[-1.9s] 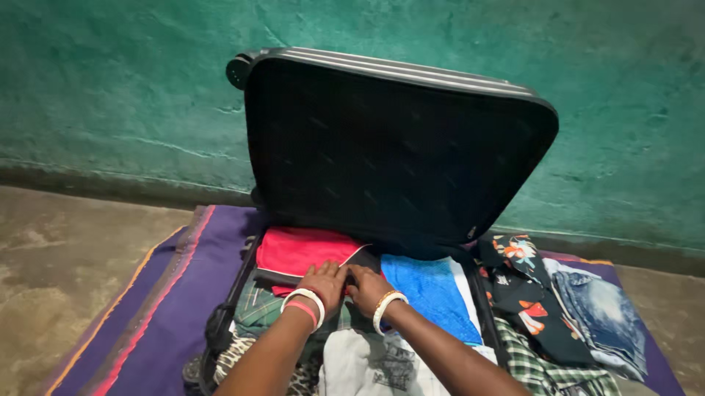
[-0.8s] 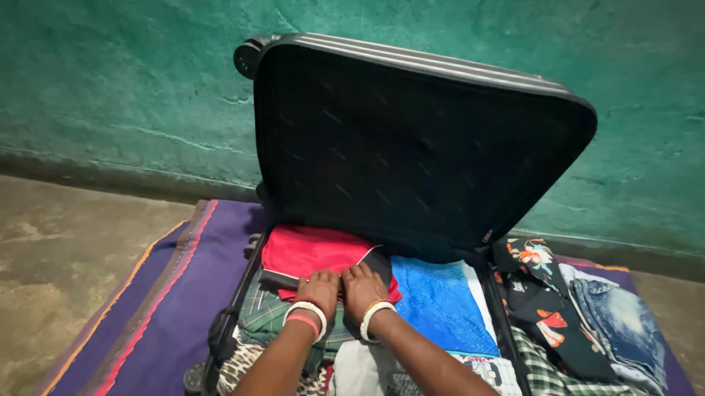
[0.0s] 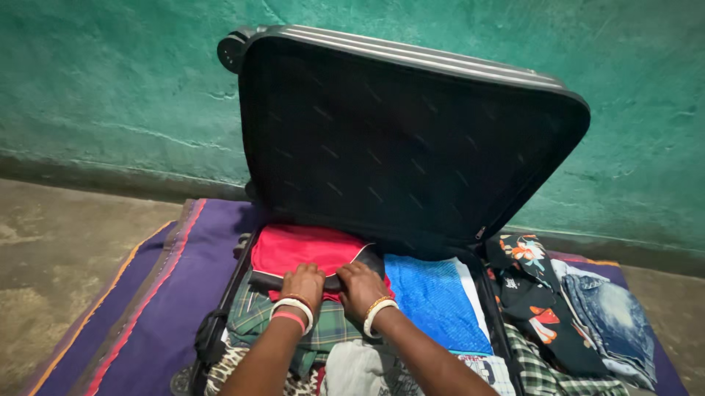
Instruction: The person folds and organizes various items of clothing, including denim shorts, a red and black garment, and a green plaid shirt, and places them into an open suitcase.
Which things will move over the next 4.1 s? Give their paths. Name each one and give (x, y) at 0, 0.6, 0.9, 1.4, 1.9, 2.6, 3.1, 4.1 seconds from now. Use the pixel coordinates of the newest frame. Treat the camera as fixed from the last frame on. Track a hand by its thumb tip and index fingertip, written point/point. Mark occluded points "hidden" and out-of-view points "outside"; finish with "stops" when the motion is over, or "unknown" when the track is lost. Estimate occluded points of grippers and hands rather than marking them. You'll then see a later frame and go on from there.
red and black drawstring shorts: (315, 260) (315, 259) (318, 261) (331, 268) (358, 265) (427, 231) (412, 228) (417, 245)
left hand: (314, 290)/(319, 278) (320, 280)/(328, 265) (326, 288)/(333, 256) (327, 258)/(338, 246) (352, 209)/(360, 195) (420, 157)/(427, 142) (374, 155)/(372, 168) (385, 151)/(379, 156)
right hand: (341, 295)/(339, 272) (347, 285)/(340, 267) (353, 278)/(345, 266) (368, 272)/(362, 244) (389, 260)/(415, 234) (411, 263)/(392, 258) (437, 257)/(428, 260) (468, 171)/(459, 153)

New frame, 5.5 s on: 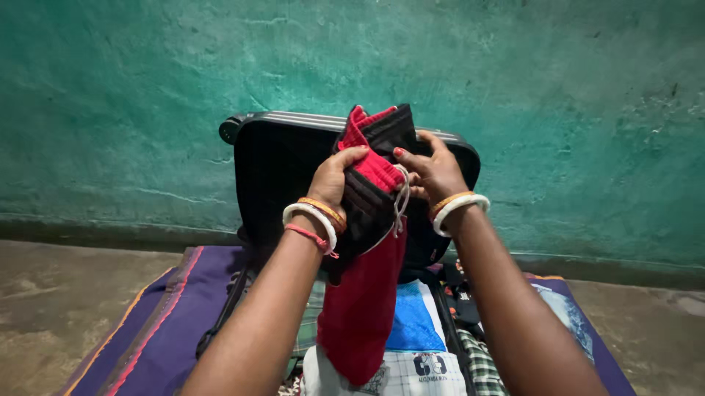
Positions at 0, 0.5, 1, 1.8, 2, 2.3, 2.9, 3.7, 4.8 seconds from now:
red and black drawstring shorts: (369, 236) (384, 229) (378, 221) (390, 215) (387, 239) (383, 246) (377, 229) (368, 221) (387, 254)
left hand: (361, 150)/(374, 154) (378, 140)/(374, 106) (336, 129)/(331, 122) (279, 125)/(279, 100) (340, 138)/(344, 123) (396, 144)/(385, 121) (363, 125)/(353, 114) (322, 121)/(313, 125) (334, 171)/(347, 178)
right hand: (400, 152)/(416, 135) (411, 133)/(407, 118) (448, 122)/(451, 101) (555, 137)/(556, 121) (488, 138)/(469, 125) (412, 137)/(407, 121) (424, 201)/(416, 187) (430, 150)/(428, 153) (466, 161)/(453, 158)

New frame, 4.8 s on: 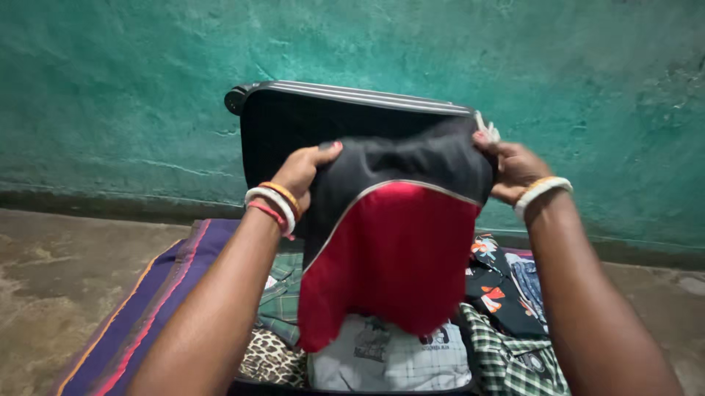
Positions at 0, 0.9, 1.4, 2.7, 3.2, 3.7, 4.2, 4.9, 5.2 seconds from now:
red and black drawstring shorts: (391, 231) (383, 230) (387, 234) (385, 221) (388, 236) (366, 235) (378, 247) (407, 248) (405, 226)
left hand: (337, 146)/(351, 154) (324, 136)/(327, 140) (326, 168)/(300, 144) (319, 176)/(325, 155) (322, 147)/(317, 143) (349, 149)/(351, 143) (372, 152)/(379, 145) (350, 159)/(337, 151) (350, 170)/(358, 182)
right hand: (474, 136)/(461, 133) (451, 171)/(450, 140) (455, 166)/(450, 142) (464, 182)/(454, 169) (460, 174)/(463, 170) (452, 233)/(441, 221) (406, 219)/(403, 214) (422, 163)/(409, 183) (424, 146)/(411, 174)

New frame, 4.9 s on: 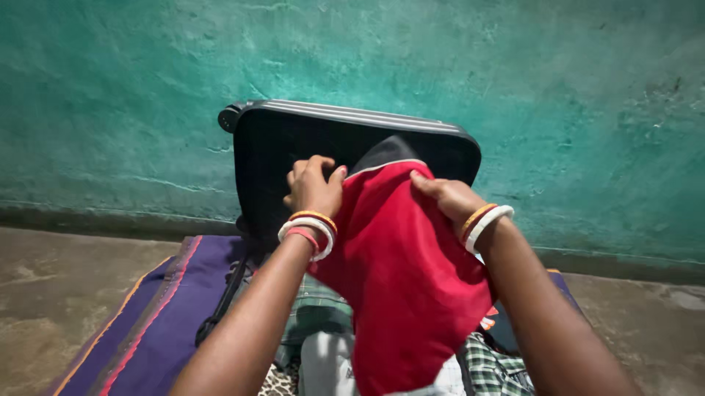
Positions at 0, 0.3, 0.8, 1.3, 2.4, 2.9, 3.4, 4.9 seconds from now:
red and black drawstring shorts: (402, 259) (400, 237) (362, 239) (330, 234) (359, 231) (375, 236) (383, 239) (387, 249)
left hand: (345, 170)/(331, 162) (345, 180)/(353, 192) (318, 184)/(361, 186) (309, 227)/(349, 216) (323, 179)/(328, 176) (347, 171)/(360, 163) (375, 177)/(368, 165) (352, 156)/(371, 166)
right hand: (415, 175)/(403, 193) (417, 158)/(404, 185) (393, 150)/(370, 166) (390, 143)/(353, 146) (392, 203)/(368, 207) (407, 200)/(386, 198) (407, 208)/(398, 195) (410, 210)/(398, 206)

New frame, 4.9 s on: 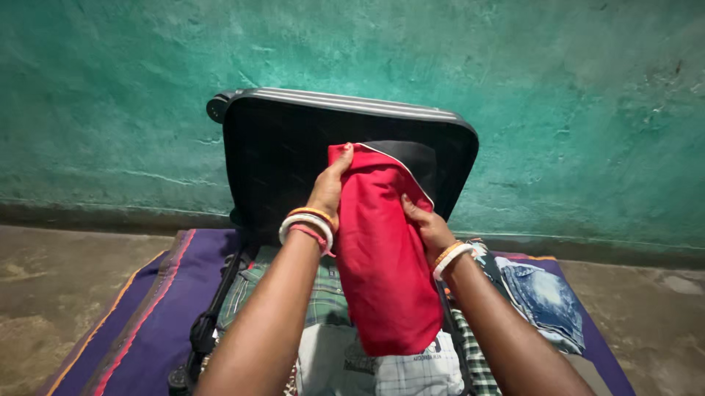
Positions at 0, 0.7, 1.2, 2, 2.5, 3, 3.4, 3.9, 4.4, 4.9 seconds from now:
red and black drawstring shorts: (383, 242) (388, 232) (373, 223) (380, 247) (358, 205) (373, 219) (380, 230) (377, 208) (376, 196) (398, 206)
left hand: (347, 147)/(367, 158) (361, 208)/(362, 180) (344, 194)/(345, 163) (339, 209)/(336, 213) (347, 195)/(357, 204) (356, 202)/(367, 205) (370, 204)/(368, 190) (374, 203)/(335, 163) (415, 239)/(375, 182) (378, 199)/(367, 179)
right hand: (407, 202)/(394, 198) (411, 187)/(397, 188) (408, 243)/(386, 233) (391, 237)/(377, 212) (368, 255)/(344, 223) (415, 180)/(394, 187) (408, 181)/(410, 173) (389, 167)/(394, 159) (373, 178)/(393, 147) (448, 160)/(437, 152)

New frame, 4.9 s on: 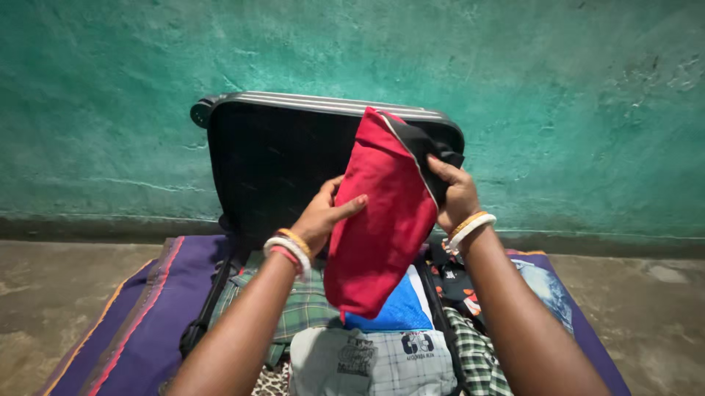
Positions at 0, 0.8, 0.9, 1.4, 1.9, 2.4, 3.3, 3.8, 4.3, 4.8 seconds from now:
red and black drawstring shorts: (386, 207) (395, 221) (397, 221) (401, 233) (399, 232) (406, 226) (487, 264) (546, 321) (584, 362) (593, 393)
left hand: (364, 200)/(354, 181) (374, 260)/(381, 223) (378, 261)/(384, 225) (394, 222)/(396, 207) (385, 221)/(387, 211) (394, 215)/(395, 203) (469, 278)/(456, 219) (528, 327)/(515, 282) (571, 366)/(532, 306) outside/(539, 358)
right hand: (433, 159)/(422, 151) (452, 155)/(439, 152) (454, 157)/(440, 153) (459, 157)/(433, 156) (426, 195)/(419, 180) (435, 199)/(425, 192) (502, 228)/(498, 239) (555, 280)/(545, 278) (606, 331)/(595, 322) (610, 364)/(617, 375)

